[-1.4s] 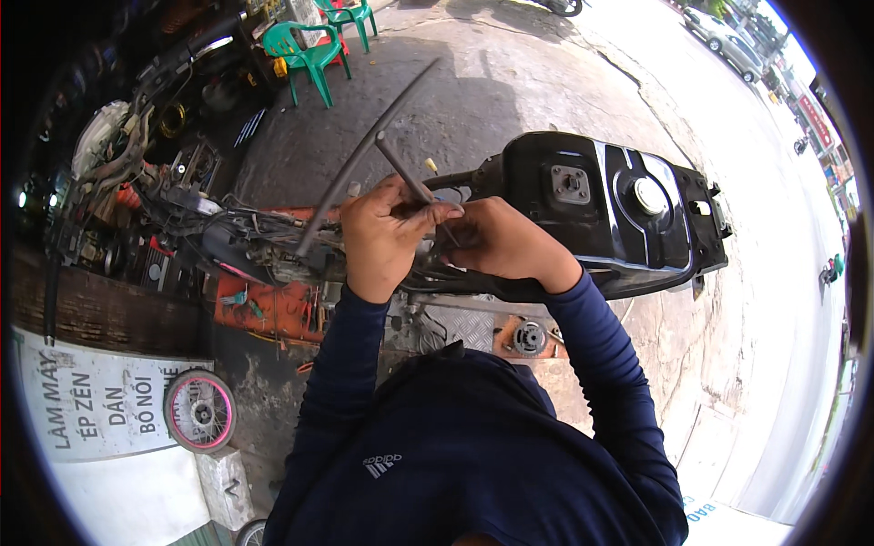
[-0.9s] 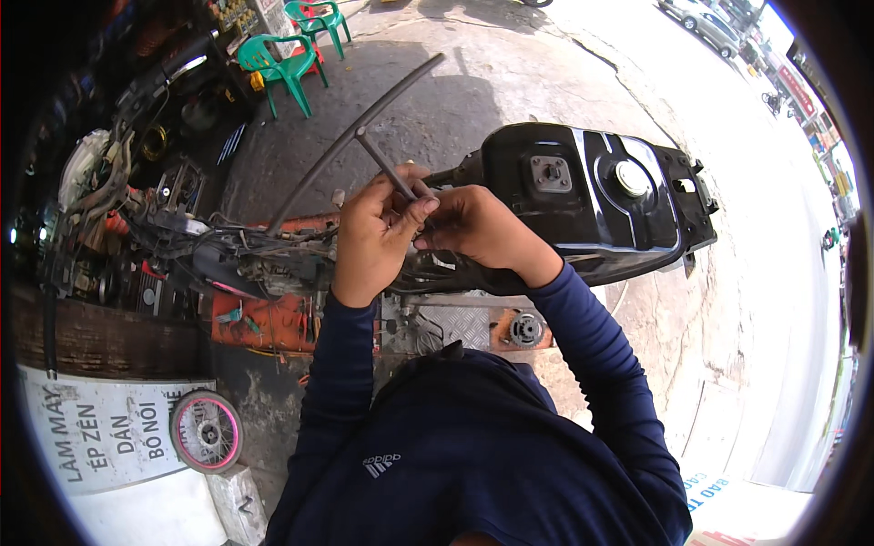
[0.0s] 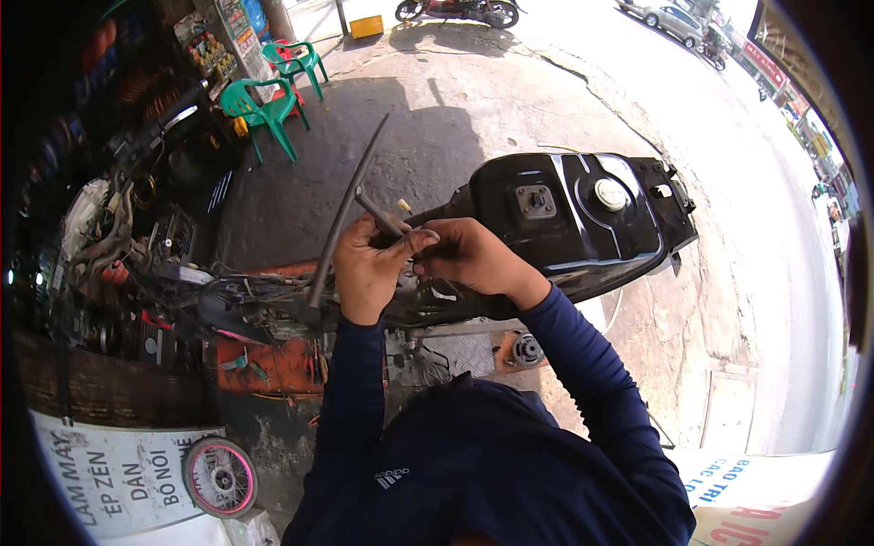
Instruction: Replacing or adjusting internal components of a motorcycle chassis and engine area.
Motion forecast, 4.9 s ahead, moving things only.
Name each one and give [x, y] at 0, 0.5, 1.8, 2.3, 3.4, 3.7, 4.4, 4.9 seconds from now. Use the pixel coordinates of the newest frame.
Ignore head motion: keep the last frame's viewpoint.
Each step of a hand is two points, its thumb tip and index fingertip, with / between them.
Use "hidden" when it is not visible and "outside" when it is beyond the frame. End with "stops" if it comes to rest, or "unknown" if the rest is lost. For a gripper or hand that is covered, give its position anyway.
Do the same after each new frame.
T-handle socket wrench: [377, 214] [412, 230] [429, 126] [429, 131] [410, 140] [414, 130] [429, 131] [486, 103]
left hand: [420, 236]/[411, 222] [470, 311]/[464, 293] [430, 247]/[433, 239] [433, 194]/[439, 192] [449, 173]/[446, 170] [448, 175]/[441, 179] [461, 218]/[462, 205] [464, 215]/[458, 206]
right hand: [423, 272]/[421, 261] [395, 224]/[401, 214] [402, 82]/[407, 95] [413, 92]/[414, 105] [388, 99]/[382, 118] [393, 101]/[386, 110] [401, 100]/[401, 114] [525, 27]/[489, 28]

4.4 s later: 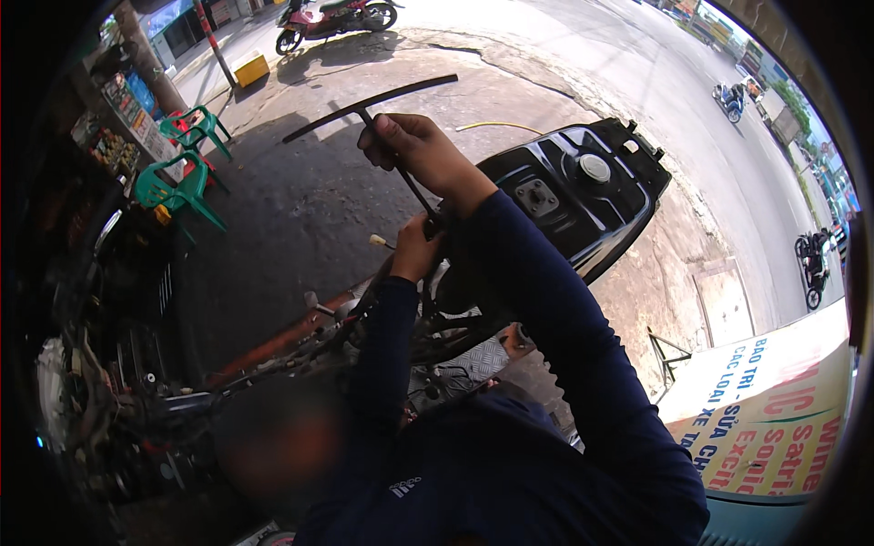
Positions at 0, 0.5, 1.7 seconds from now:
T-handle socket wrench: [391, 153] [491, 112] hidden
left hand: [442, 231]/[437, 218] [444, 227]/[433, 220] [378, 390]/[374, 377]
right hand: [368, 128]/[366, 144] [525, 22]/[477, 26] [507, 375]/[510, 376]

